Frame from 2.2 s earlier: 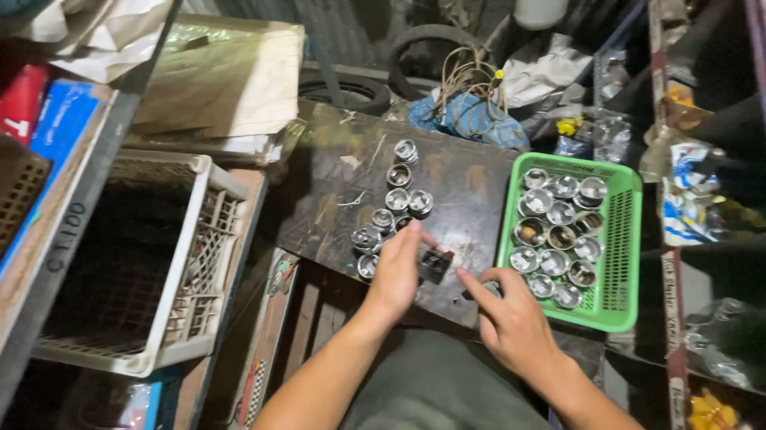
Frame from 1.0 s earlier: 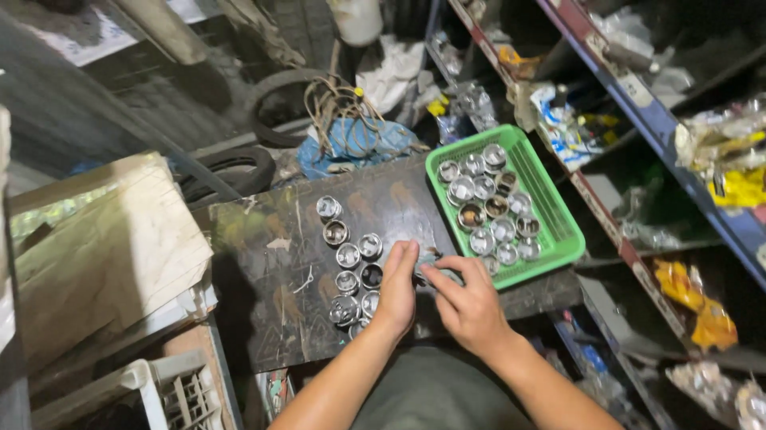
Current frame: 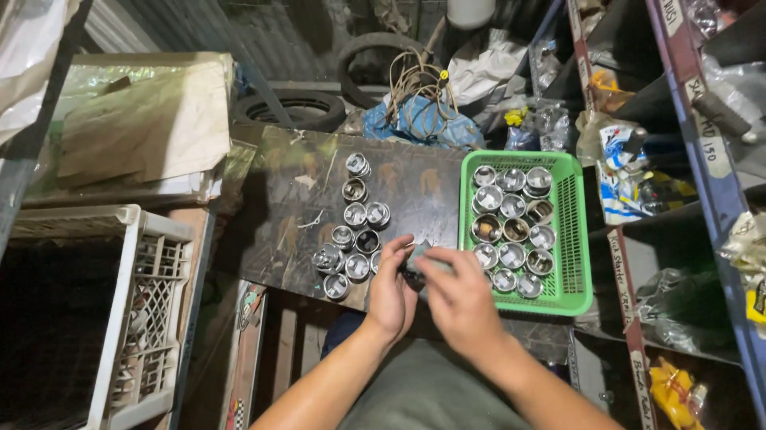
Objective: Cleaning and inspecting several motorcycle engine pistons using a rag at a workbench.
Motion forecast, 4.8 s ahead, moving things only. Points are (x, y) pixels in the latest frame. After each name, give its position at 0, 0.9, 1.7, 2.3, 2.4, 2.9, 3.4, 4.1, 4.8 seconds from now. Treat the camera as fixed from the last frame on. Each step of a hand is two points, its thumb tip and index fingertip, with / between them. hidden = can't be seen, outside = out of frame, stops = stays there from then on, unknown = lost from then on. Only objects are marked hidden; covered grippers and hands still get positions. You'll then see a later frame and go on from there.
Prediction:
dark stained piston: (413, 274) (391, 225) (406, 238) (421, 248) (423, 250) (420, 244) (389, 215) (401, 232) (422, 246)
grey-green rag: (423, 257) (402, 215) (420, 235) (462, 274) (462, 274) (441, 243) (402, 232) (417, 236) (442, 253)
left hand: (400, 254)/(409, 237) (377, 194)/(394, 202) (403, 208)/(419, 229) (416, 225)/(427, 235) (417, 226)/(429, 237) (409, 223)/(422, 234) (394, 198)/(397, 198) (399, 200)/(413, 218) (405, 221)/(424, 232)
right hand: (428, 278)/(414, 262) (405, 220)/(400, 203) (405, 257)/(404, 227) (462, 264)/(452, 248) (464, 262)/(452, 243) (437, 266)/(428, 242) (409, 244)/(395, 232) (422, 251)/(413, 227) (449, 274)/(437, 247)

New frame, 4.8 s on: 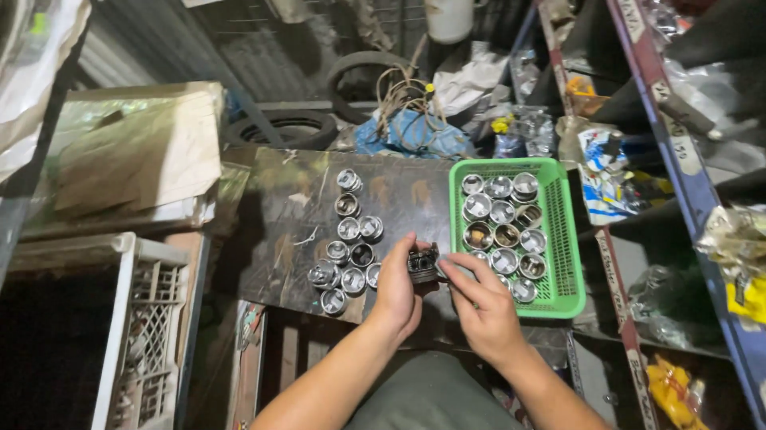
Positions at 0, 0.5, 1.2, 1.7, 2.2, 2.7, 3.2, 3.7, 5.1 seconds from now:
dark stained piston: (424, 263) (438, 269) (390, 245) (383, 238) (399, 239) (409, 259) (391, 246) (362, 214) (390, 233)
grey-green rag: (444, 270) (466, 257) (392, 223) (380, 226) (382, 242) (434, 265) (412, 239) (385, 216) (396, 257)
left hand: (406, 240)/(425, 249) (424, 254)/(430, 253) (388, 212)/(394, 216) (382, 216)/(387, 211) (378, 223)/(398, 224) (366, 232)/(408, 233) (387, 227)/(393, 216) (356, 183)/(361, 185) (373, 223)/(384, 217)
right hand: (452, 290)/(439, 265) (460, 260)/(460, 241) (381, 247)/(374, 231) (385, 243)/(382, 225) (383, 267)/(378, 243) (428, 259)/(421, 242) (410, 237)/(404, 225) (382, 205)/(384, 195) (389, 263)/(384, 248)

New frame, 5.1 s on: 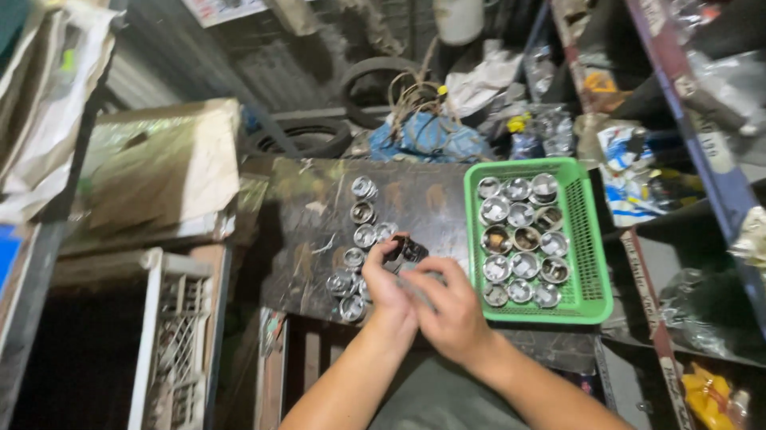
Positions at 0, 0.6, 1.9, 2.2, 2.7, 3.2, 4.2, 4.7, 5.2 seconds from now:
dark stained piston: (407, 254) (375, 247) (392, 220) (403, 234) (402, 245) (402, 253) (404, 234) (415, 276) (400, 276)
grey-green rag: (414, 283) (399, 266) (406, 259) (404, 257) (434, 288) (421, 259) (408, 239) (425, 288) (409, 267)
left hand: (389, 245)/(400, 238) (332, 238)/(372, 229) (360, 192)/(403, 203) (374, 235)/(425, 230) (430, 261)/(422, 276) (394, 230)/(415, 237) (393, 208)/(412, 222) (405, 251)/(418, 259) (384, 246)/(402, 252)
right hand: (407, 289)/(401, 273) (393, 270)/(389, 248) (409, 254)/(410, 245) (409, 275)/(396, 243) (439, 316)/(437, 301) (428, 275)/(425, 245) (410, 274)/(413, 234) (432, 304)/(417, 274) (419, 277)/(415, 267)

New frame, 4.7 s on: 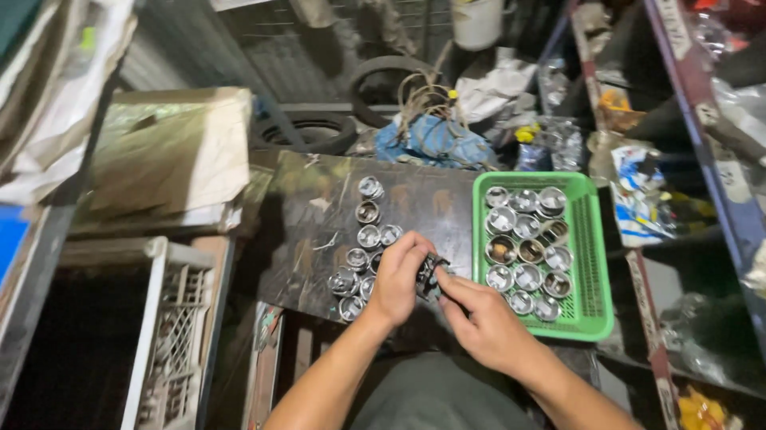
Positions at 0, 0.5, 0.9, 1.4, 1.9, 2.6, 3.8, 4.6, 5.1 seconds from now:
dark stained piston: (430, 276) (413, 274) (397, 253) (392, 251) (417, 262) (415, 296) (374, 233) (418, 289) (422, 274)
grey-green rag: (439, 288) (426, 267) (400, 247) (400, 248) (434, 265) (424, 289) (392, 271) (440, 287) (489, 269)
left hand: (421, 251)/(433, 259) (399, 243)/(416, 250) (397, 229)/(418, 237) (388, 227)/(405, 240) (407, 236)/(427, 248) (404, 269)/(428, 276) (365, 210)/(387, 227) (415, 275)/(425, 262) (414, 260)/(411, 260)
right hand: (445, 304)/(432, 274) (436, 277)/(433, 267) (404, 260)/(398, 242) (401, 248)/(430, 242) (424, 260)/(431, 247) (422, 292)/(431, 275) (404, 288)/(393, 286) (442, 308)/(428, 266) (489, 260)/(499, 245)

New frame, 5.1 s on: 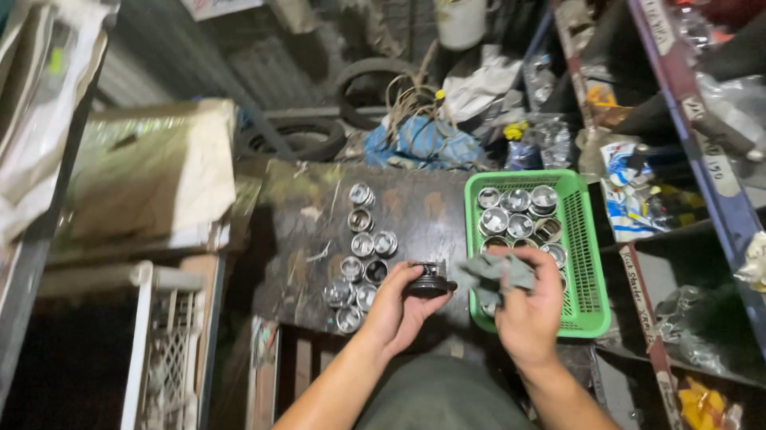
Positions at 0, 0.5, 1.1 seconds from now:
dark stained piston: (429, 281) (365, 256) hidden
grey-green rag: (497, 275) (418, 257) (428, 275)
left hand: (419, 267)/(417, 266) (391, 288)/(402, 235) (397, 276)/(420, 260)
right hand: (497, 265)/(505, 251) (449, 227)/(423, 227) (470, 215)/(466, 224)

